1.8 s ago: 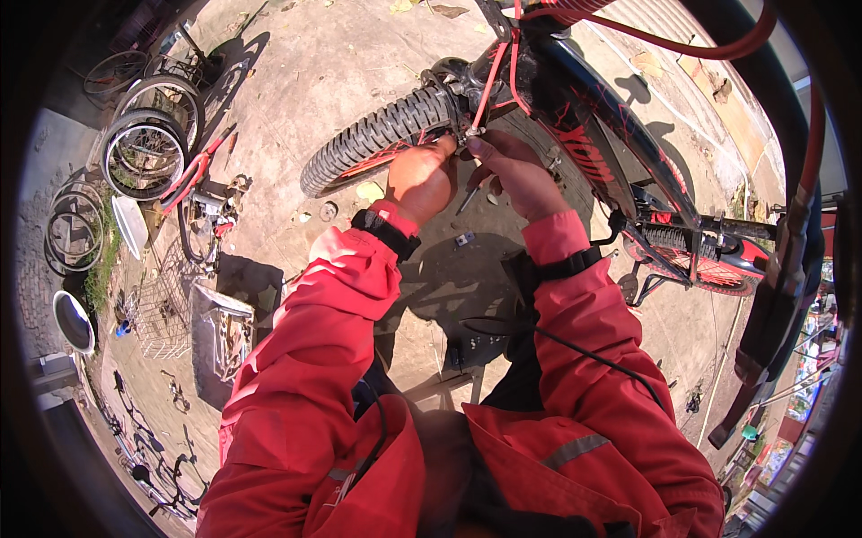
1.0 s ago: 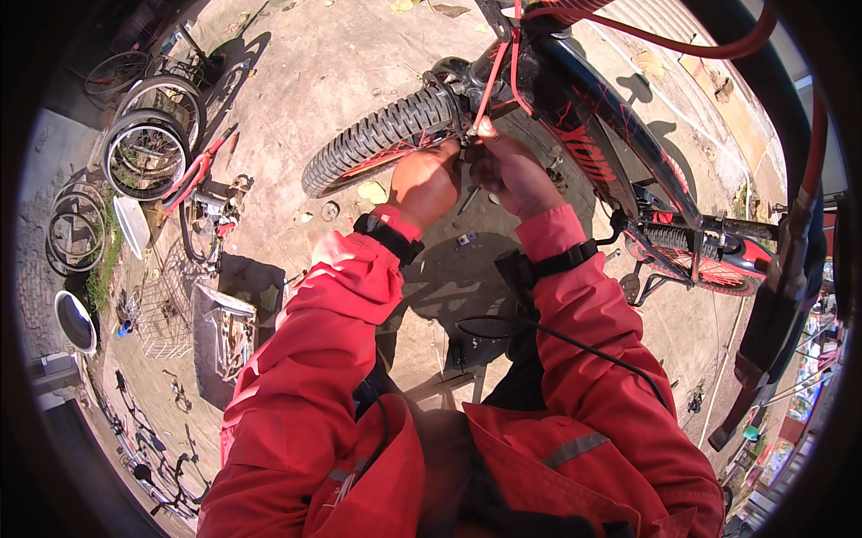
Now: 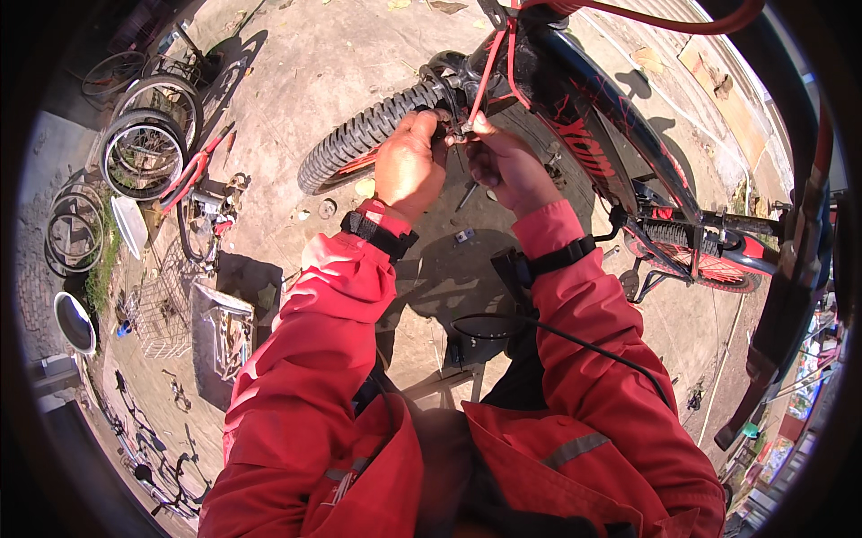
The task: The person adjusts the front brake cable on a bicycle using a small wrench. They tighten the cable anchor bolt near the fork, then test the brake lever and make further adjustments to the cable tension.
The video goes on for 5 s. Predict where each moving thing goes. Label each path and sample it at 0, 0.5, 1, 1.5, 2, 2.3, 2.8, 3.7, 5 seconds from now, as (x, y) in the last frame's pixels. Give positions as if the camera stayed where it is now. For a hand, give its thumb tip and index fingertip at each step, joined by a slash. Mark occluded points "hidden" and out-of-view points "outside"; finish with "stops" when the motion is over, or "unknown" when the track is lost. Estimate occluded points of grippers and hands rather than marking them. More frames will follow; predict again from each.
left hand: (443, 138)/(442, 122) (445, 140)/(452, 112) (450, 130)/(470, 88) (452, 131)/(460, 96) (456, 132)/(465, 104) (448, 140)/(432, 119) (456, 109)/(463, 131) (457, 105)/(457, 122) (462, 112)/(462, 123)
right hand: (477, 115)/(467, 139) (478, 114)/(467, 138) (479, 115)/(467, 137) (484, 119)/(468, 137) (482, 117)/(471, 138) (481, 115)/(471, 134) (483, 120)/(473, 137) (472, 114)/(462, 144) (456, 140)/(470, 132)

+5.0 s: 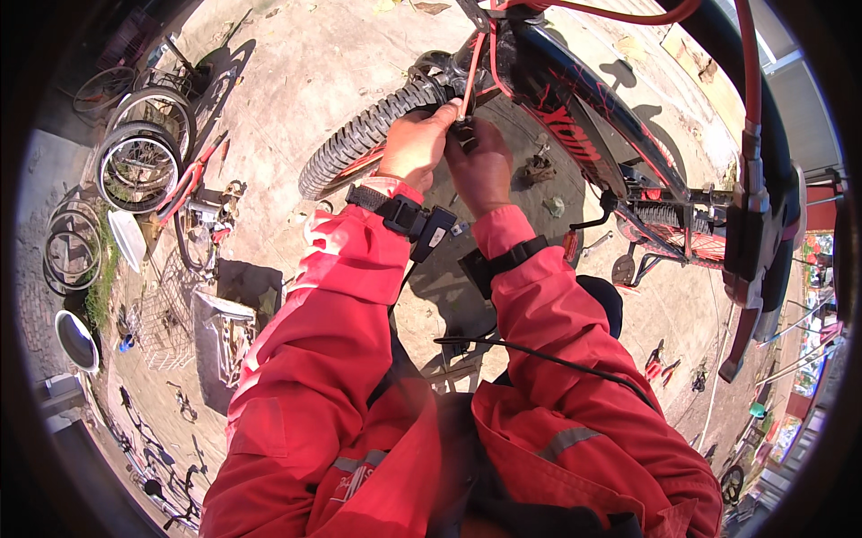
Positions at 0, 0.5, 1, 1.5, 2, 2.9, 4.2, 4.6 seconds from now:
right hand: (446, 133)/(459, 126) (446, 133)/(455, 131) (464, 128)/(456, 128) stops

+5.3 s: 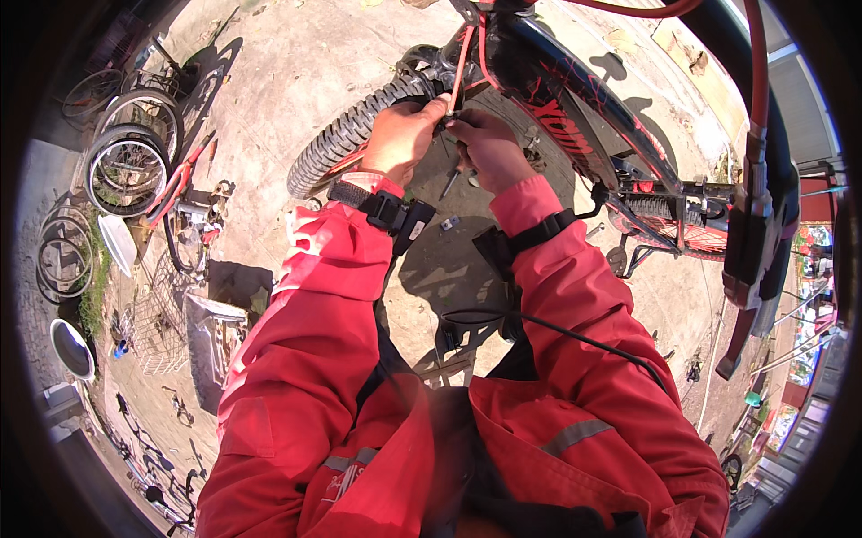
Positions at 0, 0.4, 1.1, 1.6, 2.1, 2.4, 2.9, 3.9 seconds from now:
left hand: (439, 102)/(435, 120) (442, 96)/(433, 124) (441, 95)/(437, 120) (441, 96)/(438, 119) (445, 94)/(445, 112) (451, 94)/(456, 108) (451, 91)/(450, 109) (434, 88)/(438, 107)
right hand: (446, 121)/(444, 123) (446, 122)/(443, 125) (438, 142)/(442, 156) (446, 144)/(455, 155) (450, 143)/(451, 158) (468, 138)/(465, 152) (536, 170)/(537, 177) (804, 180)/(815, 162)

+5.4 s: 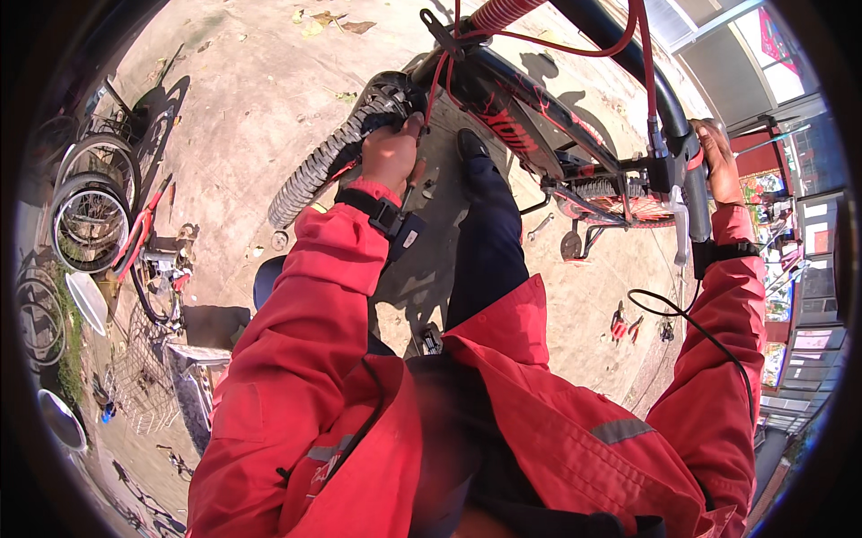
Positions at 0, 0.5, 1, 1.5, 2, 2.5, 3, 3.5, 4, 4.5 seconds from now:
black and red bicycle: (504, 105) (503, 108) (529, 138) (532, 166) (497, 154) (485, 140) (492, 121) (500, 97) (494, 109) (495, 111)
small open-end wrench: (476, 148) (476, 148) (476, 148) (476, 148) (467, 264) (470, 241) (472, 213) (475, 180) (431, 159) (399, 156)
left hand: (418, 116)/(422, 132) (419, 110)/(417, 137) (416, 106)/(406, 127) (436, 143)/(422, 156) (445, 177)/(430, 186) (442, 179)/(428, 188) (435, 165)/(421, 175) (406, 105)/(403, 120) (392, 110)/(398, 120) (397, 115)/(401, 127)
right hand: (703, 130)/(691, 124) (705, 129)/(697, 118) (727, 123)/(719, 101) (531, 263)/(529, 264) (466, 277)/(462, 267) (454, 287)/(454, 276) (441, 263)/(441, 255) (467, 192)/(467, 185) (455, 167)/(446, 155) (422, 154)/(413, 151)

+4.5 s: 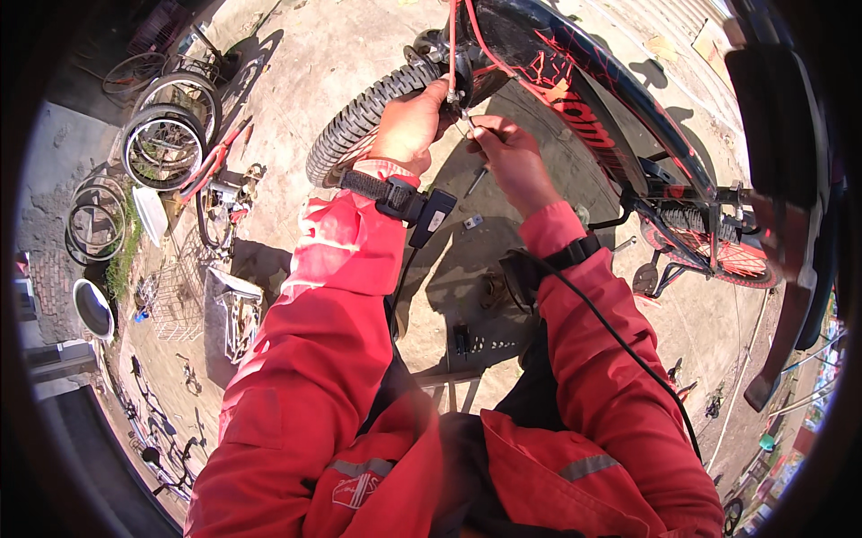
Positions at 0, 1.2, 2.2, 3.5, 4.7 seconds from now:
small open-end wrench: (473, 134) (467, 126) (471, 121) (487, 115) (470, 113)
right hand: (479, 131)/(470, 126) (471, 126)/(464, 120) (472, 123)/(462, 118) (485, 126)/(477, 112) (449, 116)/(459, 111)

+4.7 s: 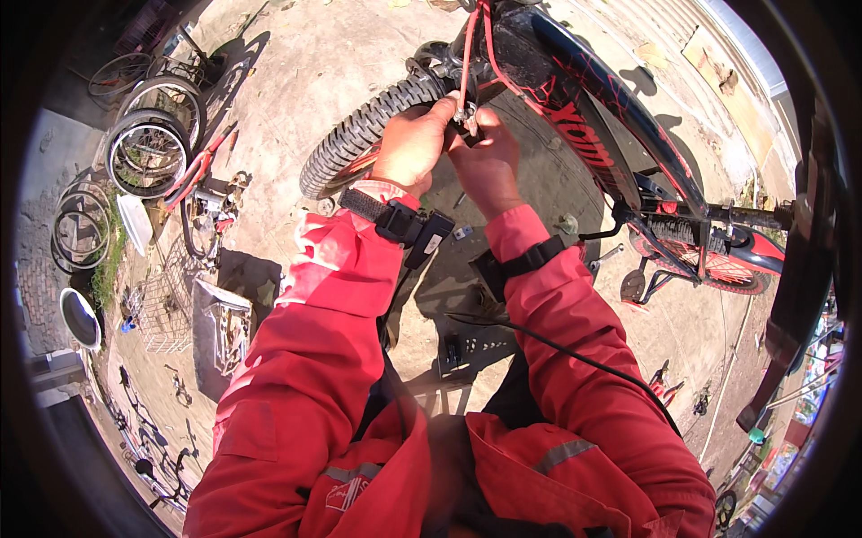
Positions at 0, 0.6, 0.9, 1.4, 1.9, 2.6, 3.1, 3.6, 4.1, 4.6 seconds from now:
right hand: (448, 130)/(459, 126) (447, 134)/(457, 133) (447, 130)/(459, 129) (447, 129)/(459, 125) (442, 131)/(456, 122) (444, 130)/(456, 127) (441, 129)/(456, 124) (448, 132)/(459, 129) (456, 131)/(459, 128) (466, 131)/(468, 122)

